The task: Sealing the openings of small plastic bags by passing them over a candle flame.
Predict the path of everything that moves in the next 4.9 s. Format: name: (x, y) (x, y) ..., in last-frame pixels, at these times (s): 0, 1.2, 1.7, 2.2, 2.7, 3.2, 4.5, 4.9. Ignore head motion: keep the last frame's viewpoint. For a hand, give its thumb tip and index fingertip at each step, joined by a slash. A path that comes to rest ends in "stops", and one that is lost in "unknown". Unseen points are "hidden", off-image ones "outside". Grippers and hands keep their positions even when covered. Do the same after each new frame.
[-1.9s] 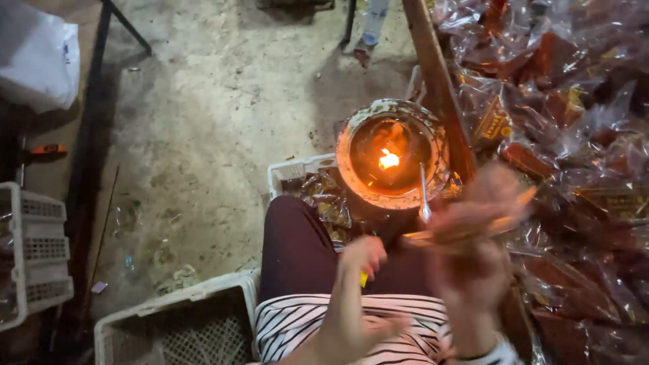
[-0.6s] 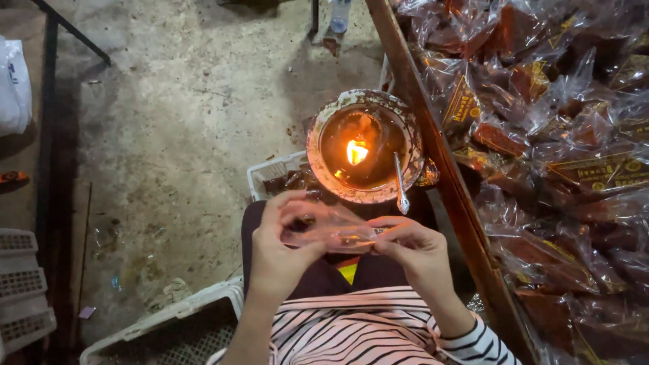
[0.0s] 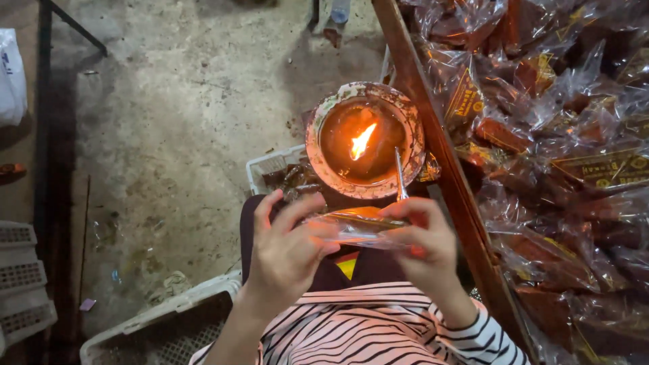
clear plastic packet with brown wedge: (355, 227) (377, 220) (361, 246) (366, 193) (351, 222) (357, 245) hidden hidden
clear plastic packet with brown wedge: hidden hidden hidden hidden hidden hidden (375, 241) (325, 240)
left hand: (332, 243)/(327, 248) (348, 253)/(336, 260) (374, 292)/(376, 287) (391, 312)/(390, 310) (329, 220)/(357, 210) (326, 223)/(369, 226) (360, 243)/(353, 236) (353, 256)/(356, 272)
right hand: (381, 240)/(382, 236) (415, 205)/(432, 213) (376, 272)/(355, 249) (365, 178)/(362, 187) (359, 211)/(362, 218) (351, 234)/(376, 237) (403, 225)/(391, 236) (337, 297)/(345, 245)

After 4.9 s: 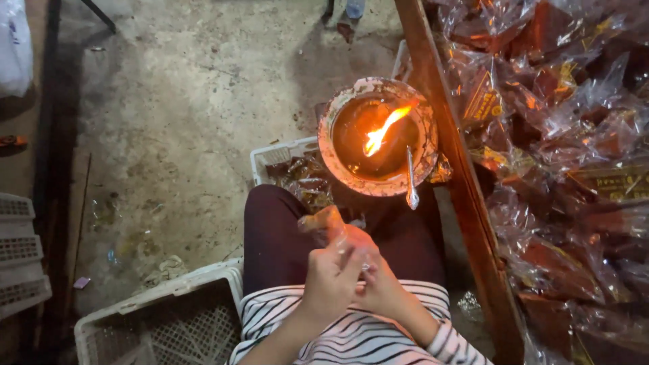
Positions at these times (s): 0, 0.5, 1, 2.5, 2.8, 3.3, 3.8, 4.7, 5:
clear plastic packet with brown wedge: (333, 231) (343, 221) (347, 243) (373, 256) (374, 196) (375, 203) (336, 213) hidden hidden
clear plastic packet with brown wedge: (505, 165) (505, 165) (505, 165) (505, 165) (505, 165) (505, 165) (505, 165) (557, 152) (377, 242)
left hand: (362, 248)/(364, 265) (267, 256)/(209, 204) (324, 247)/(320, 253) (387, 296)/(379, 301) (394, 301)/(393, 303) (385, 278)/(398, 282) (323, 214)/(334, 189) (310, 236)/(315, 220) (374, 241)/(370, 224)
right hand: (341, 288)/(352, 237) (379, 240)/(375, 233) (393, 238)/(392, 245) (368, 260)/(376, 245) (376, 175)/(369, 183) (367, 177)/(363, 183) (355, 215)/(372, 226) (537, 173)/(571, 157) (373, 263)/(386, 236)

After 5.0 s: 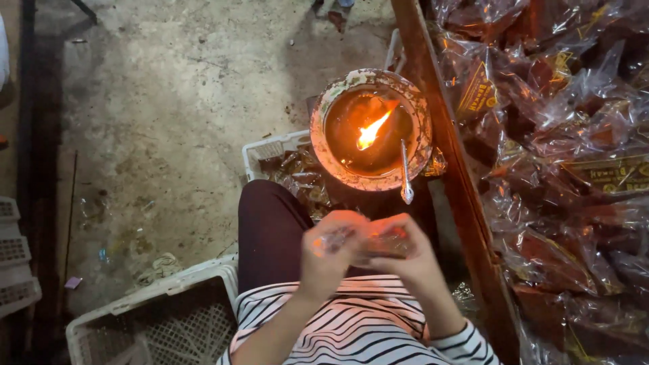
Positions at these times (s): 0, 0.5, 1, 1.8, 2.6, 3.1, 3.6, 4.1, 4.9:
clear plastic packet with brown wedge: (373, 239) (357, 234) (354, 238) (357, 289) (375, 270) (363, 257) (361, 256) (356, 225) (376, 228)
left hand: (369, 239)/(365, 221) (374, 269)/(345, 204) (364, 266)/(360, 229) (343, 297)/(347, 260) (371, 293)/(357, 301) (334, 252)/(320, 265) (355, 277)/(355, 279) (337, 288)/(304, 205) (363, 226)/(370, 227)
right hand: (369, 260)/(381, 233) (379, 236)/(372, 243) (361, 250)/(365, 225) (407, 324)/(427, 316) (397, 303)/(387, 279) (360, 274)/(360, 245) (354, 268)/(348, 244) (389, 243)/(395, 221) (409, 236)/(419, 253)

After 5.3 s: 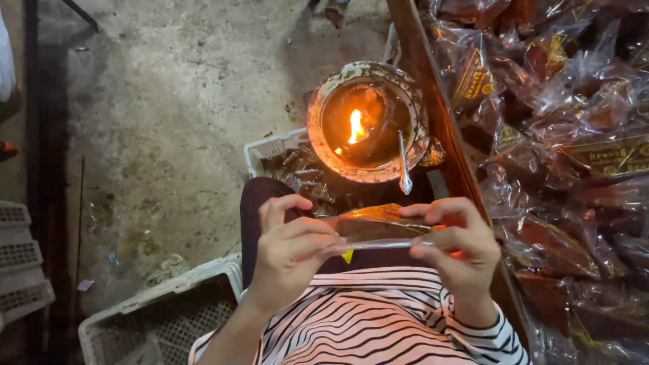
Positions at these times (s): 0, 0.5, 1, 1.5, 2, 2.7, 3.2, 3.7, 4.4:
clear plastic packet with brown wedge: (375, 227) (387, 251) (376, 254) (365, 181) (364, 211) (357, 236) hidden hidden hidden
clear plastic packet with brown wedge: (509, 117) (509, 117) (509, 117) (509, 117) (509, 117) (509, 117) (497, 111) (371, 216) (328, 252)
left hand: (339, 245)/(342, 242) (385, 311)/(382, 295) (387, 295)/(370, 299) (386, 320)/(382, 321) (350, 229)/(376, 233) (329, 245)/(357, 213) (293, 233)/(310, 227) (383, 240)/(365, 208) (314, 213)/(312, 242)
right hand: (407, 249)/(418, 244) (394, 201)/(405, 202) (365, 254)/(370, 245) (361, 156)/(354, 176) (356, 178)/(364, 193) (353, 208)/(372, 196) (484, 122)/(508, 109) (380, 239)/(391, 207) (340, 293)/(333, 233)

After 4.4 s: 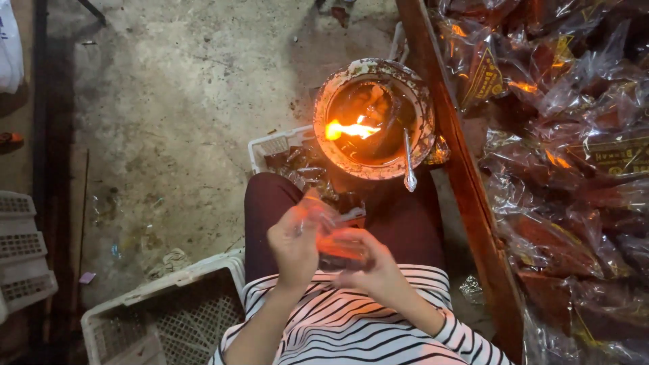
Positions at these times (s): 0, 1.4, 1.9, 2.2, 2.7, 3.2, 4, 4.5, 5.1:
clear plastic packet with brown wedge: (335, 241) (368, 219) (392, 229) (368, 222) (388, 181) (371, 173) (336, 212) (320, 229) hidden
clear plastic packet with brown wedge and yellow label: (483, 78) (483, 78) (483, 78) (483, 78) (483, 78) (483, 78) (483, 78) (484, 80) (382, 218)
left hand: (320, 204)/(317, 234) (341, 223)/(332, 235) (359, 259)/(348, 244) (390, 287)/(396, 272) (396, 296)/(395, 292) (404, 292)/(406, 292) (315, 244)/(333, 194) (290, 231)/(313, 222) (352, 237)/(339, 184)
right hand: (344, 285)/(338, 226) (395, 227)/(410, 223) (420, 219)/(442, 228) (391, 243)/(374, 232) (388, 168)/(382, 176) (366, 146)/(368, 165) (351, 200)/(365, 203) (474, 84)/(490, 64) (405, 209)/(365, 202)

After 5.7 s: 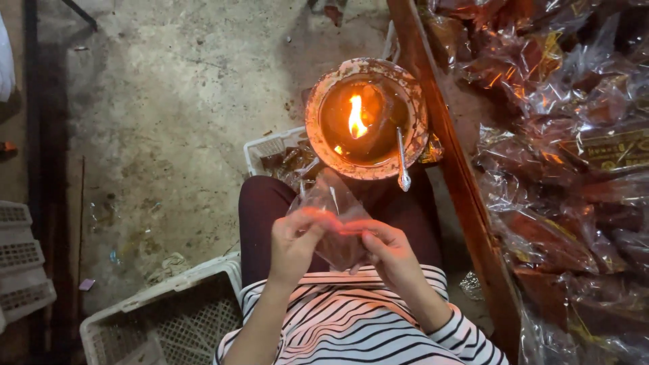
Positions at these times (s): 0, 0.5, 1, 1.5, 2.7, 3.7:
clear plastic packet with brown wedge and yellow label: (337, 225) (354, 211) (358, 214) (387, 219) (378, 197) (333, 206)
left hand: (334, 219)/(335, 223) (312, 217)/(323, 225) (342, 230)/(336, 214) (343, 238)/(319, 253) (388, 285)/(395, 301) (305, 193)/(334, 180)
right hand: (366, 234)/(349, 228) (402, 218)/(398, 228) (411, 204)/(403, 216) (416, 224)/(443, 234) (383, 180)/(374, 189) (356, 207)/(364, 221)

